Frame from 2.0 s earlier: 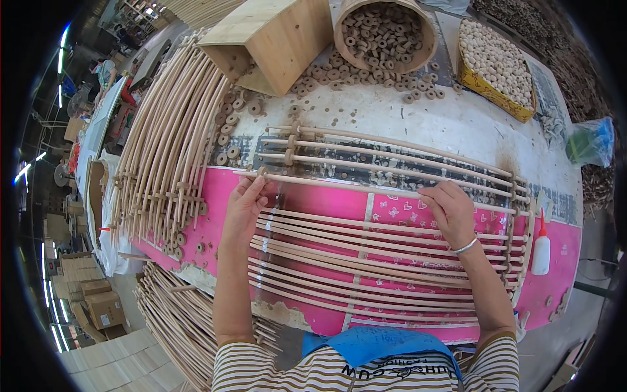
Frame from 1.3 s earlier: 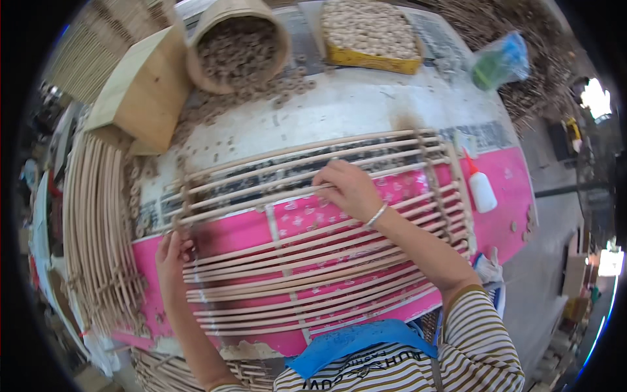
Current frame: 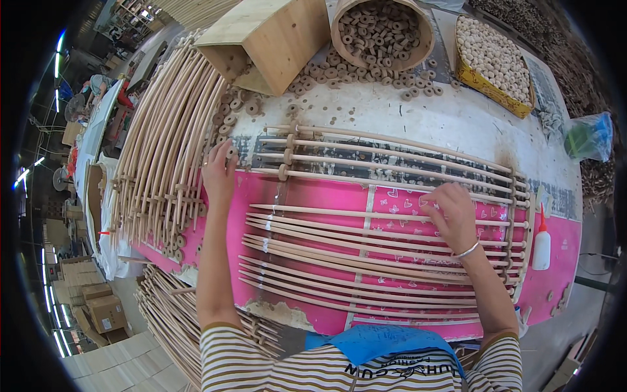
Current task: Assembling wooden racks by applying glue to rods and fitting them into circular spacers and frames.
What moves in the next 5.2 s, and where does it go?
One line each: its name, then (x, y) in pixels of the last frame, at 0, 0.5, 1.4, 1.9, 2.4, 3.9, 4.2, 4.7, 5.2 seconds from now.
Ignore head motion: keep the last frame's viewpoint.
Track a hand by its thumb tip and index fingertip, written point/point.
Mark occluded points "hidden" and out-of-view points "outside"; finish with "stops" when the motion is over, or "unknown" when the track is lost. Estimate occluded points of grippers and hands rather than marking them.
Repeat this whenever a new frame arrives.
pointed wooden rod: (378, 216) (381, 203) (378, 201) (379, 206) (380, 201) (383, 192) stops
pointed wooden rod: hidden (378, 231) (378, 231) (378, 231) (378, 231) (377, 230) (366, 229) (366, 196) (368, 218)
brown ring spacer: (231, 153) (231, 162) (259, 186) (271, 195) (280, 192) (284, 188) stops
brown ring spacer: hidden hidden hidden hidden hidden (228, 148) (224, 162) (218, 187) (238, 195)
left hand: (239, 158)/(234, 142) (233, 166)/(231, 156) (254, 185)/(236, 170) (268, 195)/(235, 173) (275, 203)/(272, 183) (234, 151)/(227, 144) (230, 159)/(226, 150) (221, 193)/(219, 185) (229, 199)/(239, 195)
right hand: (425, 207)/(429, 200) (424, 212)/(427, 205) (421, 214)/(423, 206) (418, 215)/(422, 211) (418, 210)/(421, 204) (415, 238)/(417, 228) (415, 237)/(417, 232) (420, 226)/(420, 223) (423, 230)/(423, 225)

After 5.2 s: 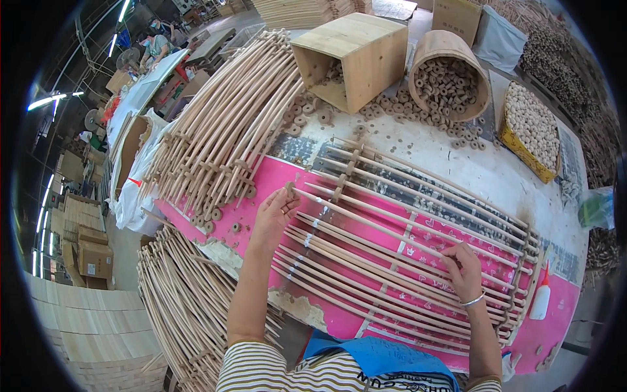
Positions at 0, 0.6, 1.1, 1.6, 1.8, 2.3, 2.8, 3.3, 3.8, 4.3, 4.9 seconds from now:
pointed wooden rod: (416, 212) (416, 212) (416, 212) (416, 212) (416, 212) (416, 212) (416, 212) (416, 212) (414, 225) stops
pointed wooden rod: (404, 238) (409, 238) (410, 239) (410, 240) (419, 241) (421, 243) (424, 244) (427, 244) (414, 239) stops
brown ring spacer: (291, 188) (314, 200) (320, 205) (327, 207) (328, 207) (331, 206) (331, 208) (337, 206) (331, 207) stops
left hand: (282, 189)/(292, 189) (307, 201)/(310, 200) (307, 211)/(305, 205) (322, 216)/(326, 197) (326, 215)/(329, 196) (319, 213)/(325, 196) (309, 202)/(309, 189) (312, 197)/(311, 188) (307, 198)/(309, 185) (330, 200)/(339, 184) (299, 162)/(304, 150)
right hand: (446, 259)/(446, 256) (440, 254)/(444, 249) (438, 253)/(442, 250) (436, 254)/(441, 251) (436, 254)/(443, 252) (431, 249)/(437, 247) (449, 245)/(451, 238) (453, 241)/(453, 238) (461, 244)/(462, 241) stops

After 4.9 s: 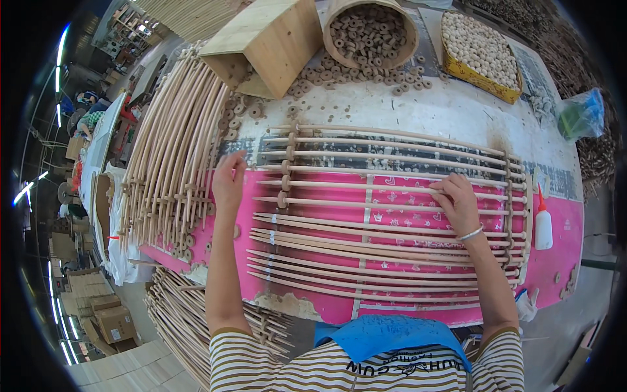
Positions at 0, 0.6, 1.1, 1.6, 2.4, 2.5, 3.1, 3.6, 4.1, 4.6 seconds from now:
brown ring spacer: hidden hidden (234, 199) (244, 212) (265, 215) (265, 215) (273, 213) stops
left hand: (244, 166)/(244, 152) (235, 140)/(227, 125) (235, 201)/(235, 191) (240, 212)/(244, 201) (265, 214)/(241, 194) (265, 214)/(240, 193) (271, 213)/(245, 190) (234, 192)/(226, 179) (234, 138)/(233, 120) (235, 162)/(233, 152)
right hand: (436, 196)/(435, 188) (427, 231)/(426, 220) (420, 230)/(420, 224) (423, 227)/(423, 223) (419, 228)/(422, 221) (419, 227)/(420, 221) (418, 224)/(421, 221) (416, 223)/(419, 219) (413, 244)/(413, 236) (412, 242)/(412, 237)

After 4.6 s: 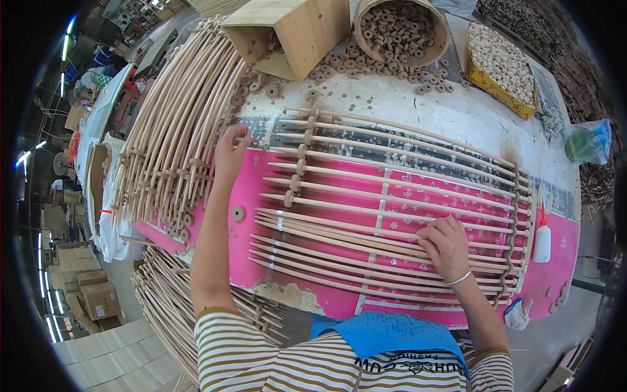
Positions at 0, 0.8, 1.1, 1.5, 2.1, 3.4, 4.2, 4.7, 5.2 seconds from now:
pointed wooden rod: (384, 232) (383, 226) (381, 222) (381, 225) (392, 227) (404, 172) (416, 171) (415, 163) (415, 163)
brown ring spacer: (242, 135) (257, 205) (271, 206) (274, 206) (261, 206) (308, 152) (327, 145) stops
brown ring spacer: hidden hidden hidden hidden hidden hidden hidden (261, 103) (231, 210)
left hand: (246, 140)/(245, 129) (250, 207)/(247, 192) (269, 210)/(243, 186) (274, 211)/(247, 185) (272, 222)/(270, 202) (234, 197)/(228, 180) (270, 107)/(263, 90) (263, 109)/(260, 100) (237, 216)/(231, 202)
right hand: (422, 241)/(423, 236) (425, 239)/(426, 232) (427, 236)/(428, 229) (422, 236)/(425, 232) (412, 235)/(416, 230) (450, 193)/(453, 188) (453, 187)/(456, 177) (448, 225)/(449, 215) (422, 253)/(426, 243)

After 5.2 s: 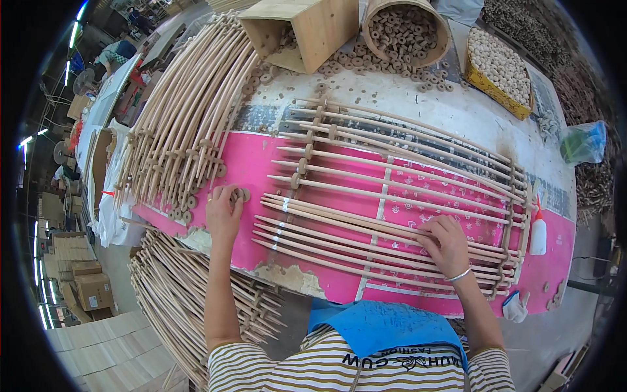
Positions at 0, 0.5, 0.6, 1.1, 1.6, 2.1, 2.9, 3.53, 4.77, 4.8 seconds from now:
pointed wooden rod: (385, 224) (383, 228) (378, 227) (381, 222) (415, 219) (471, 262) (477, 251) (418, 176) (391, 181) (391, 180)
brown ring spacer: (236, 194) (245, 194) (245, 194) (251, 199) (301, 184) hidden hidden (310, 154) (300, 156) (299, 157)
left hand: (242, 200)/(236, 186) (240, 197)/(241, 187) (239, 197)/(243, 188) (240, 195)/(251, 187) (290, 177)/(303, 171) (406, 164)/(410, 162) (398, 149)/(407, 142) (262, 157)/(258, 135) (290, 167)/(296, 145) (291, 167)/(296, 146)
right hand: (421, 239)/(425, 229) (424, 241)/(428, 236) (427, 241)/(431, 235) (433, 240)/(435, 234) (466, 245)/(472, 240) (501, 295)/(504, 292) (508, 285)/(514, 283) (439, 191)/(444, 187) (428, 188)/(431, 184) (428, 188)/(431, 185)

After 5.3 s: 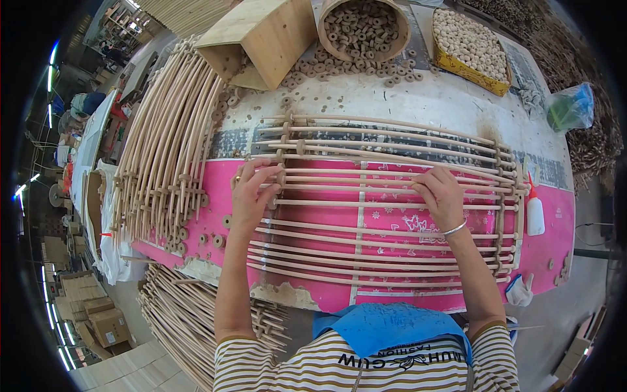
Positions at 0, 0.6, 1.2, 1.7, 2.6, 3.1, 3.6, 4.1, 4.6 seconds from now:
pointed wooden rod: (370, 230) (370, 230) (371, 223) (366, 221) (392, 217) (370, 218) stops
brown ring spacer: (227, 221) (229, 220) (231, 219) (245, 224) (253, 213) (268, 216) (273, 218) stops
brown ring spacer: hidden hidden hidden (217, 241) (217, 241) (217, 241) (219, 239) (221, 237) (227, 229)
left hand: (277, 187)/(278, 169) (228, 224)/(222, 207) (232, 221)/(231, 212) (239, 221)/(246, 216) (246, 213)/(253, 205) (263, 227)/(258, 207) (243, 223)/(235, 207) (226, 241)/(219, 228) (226, 230)/(227, 221)
right hand: (415, 186)/(418, 182) (423, 194)/(427, 184) (413, 235)/(414, 230) (413, 233)/(413, 227) (398, 225)/(404, 219) (406, 224)/(410, 219) (408, 226)/(413, 220) (408, 246)/(411, 239) (411, 247)/(412, 240)

